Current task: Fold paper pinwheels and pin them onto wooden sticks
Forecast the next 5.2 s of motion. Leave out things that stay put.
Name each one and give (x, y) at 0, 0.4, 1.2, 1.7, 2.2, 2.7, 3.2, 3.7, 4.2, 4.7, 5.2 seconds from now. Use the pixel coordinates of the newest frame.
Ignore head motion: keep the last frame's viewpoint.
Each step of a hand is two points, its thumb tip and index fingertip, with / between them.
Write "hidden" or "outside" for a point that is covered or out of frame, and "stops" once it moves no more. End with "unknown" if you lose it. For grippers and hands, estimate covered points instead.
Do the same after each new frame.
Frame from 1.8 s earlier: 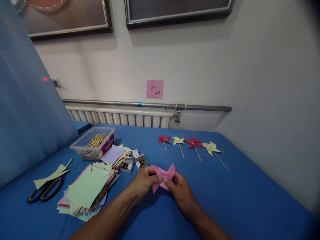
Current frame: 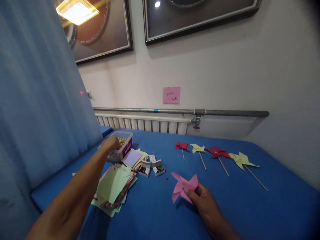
thin wooden stick: hidden (147, 138) hidden hidden hidden hidden hidden hidden hidden hidden (178, 190)
left hand: (124, 139)/(122, 135) (145, 145)/(147, 139) (176, 185)/(180, 192) (176, 186)/(180, 194) (175, 187)/(178, 193) (174, 187)/(177, 194) (174, 187)/(176, 194) (175, 188)/(176, 194) (176, 187)/(177, 194) (176, 188)/(177, 193) (176, 190)/(176, 194)

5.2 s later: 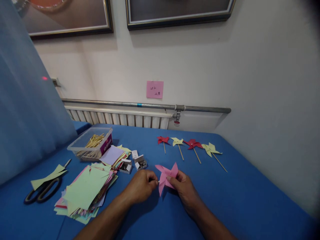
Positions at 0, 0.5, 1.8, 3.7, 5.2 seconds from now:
pink paper pinwheel: (166, 177) (156, 158) (166, 152) (231, 150) (228, 151)
thin wooden stick: (158, 182) (150, 180) (168, 167) (236, 160) (235, 162)
left hand: (156, 182)/(156, 186) (156, 169)/(151, 173) (160, 190)/(161, 194) (159, 190)/(160, 194) unknown
right hand: (164, 175)/(163, 173) (171, 167)/(170, 174) (168, 175)/(168, 182) (240, 164)/(237, 168) (143, 214)/(146, 216)

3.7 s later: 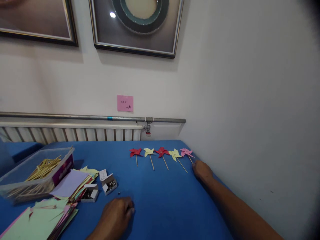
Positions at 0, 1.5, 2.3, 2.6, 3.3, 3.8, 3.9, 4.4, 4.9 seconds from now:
light green paper square: (36, 224) (36, 224) (36, 224) (36, 224) outside outside (17, 235) (99, 222) (133, 191)
right hand: (194, 163)/(193, 167) outside (110, 228)/outside (111, 223)/(116, 237) (110, 219)/(117, 236) (110, 219)/(118, 234) (112, 216)/(120, 232) (121, 202)/(116, 217) (135, 184)/(131, 186)

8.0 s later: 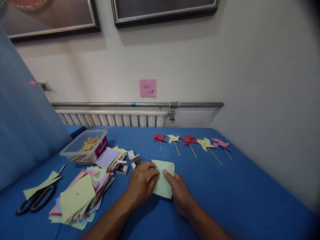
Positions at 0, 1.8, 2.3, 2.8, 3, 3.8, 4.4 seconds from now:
light green paper square: (162, 178) (158, 178) (158, 179) (159, 178) (159, 178) (158, 179) (157, 182)
left hand: (155, 174)/(161, 176) (159, 176)/(151, 177) (157, 177)/(151, 177) (158, 176)/(152, 178) (158, 176)/(153, 178) (158, 168)/(152, 175) (157, 180)/(159, 176)
right hand: (161, 170)/(157, 171) (157, 175)/(156, 174) (157, 175)/(154, 173) (157, 176)/(155, 173) (157, 176)/(155, 173) (157, 175)/(156, 174) (154, 178)/(153, 176)

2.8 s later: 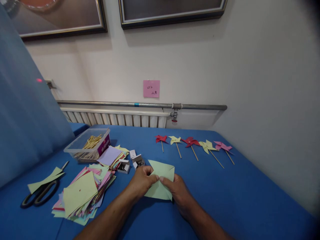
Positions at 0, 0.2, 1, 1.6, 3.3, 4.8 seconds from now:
left hand: (160, 176)/(153, 178) (160, 176)/(154, 178) (160, 169)/(154, 175) (159, 180)/(160, 176) unknown

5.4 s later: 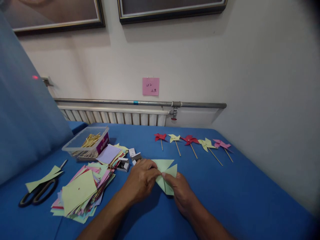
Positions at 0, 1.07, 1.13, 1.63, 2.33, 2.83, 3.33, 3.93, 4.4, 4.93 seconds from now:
light green paper square: (163, 175) (158, 178) (158, 178) (159, 178) (161, 169) (166, 168) (161, 173) (165, 173) stops
left hand: (155, 173)/(162, 176) (161, 178)/(161, 176) (161, 178)/(161, 176) (159, 177)/(156, 177) (162, 166)/(159, 165) (157, 163)/(156, 167) (154, 162)/(150, 165) (158, 172)/(163, 175) stops
right hand: (160, 171)/(158, 168) (155, 177)/(154, 173) (156, 177)/(154, 173) (157, 173)/(155, 173) (158, 168)/(157, 160) (163, 167)/(161, 161) (159, 172)/(157, 169) stops

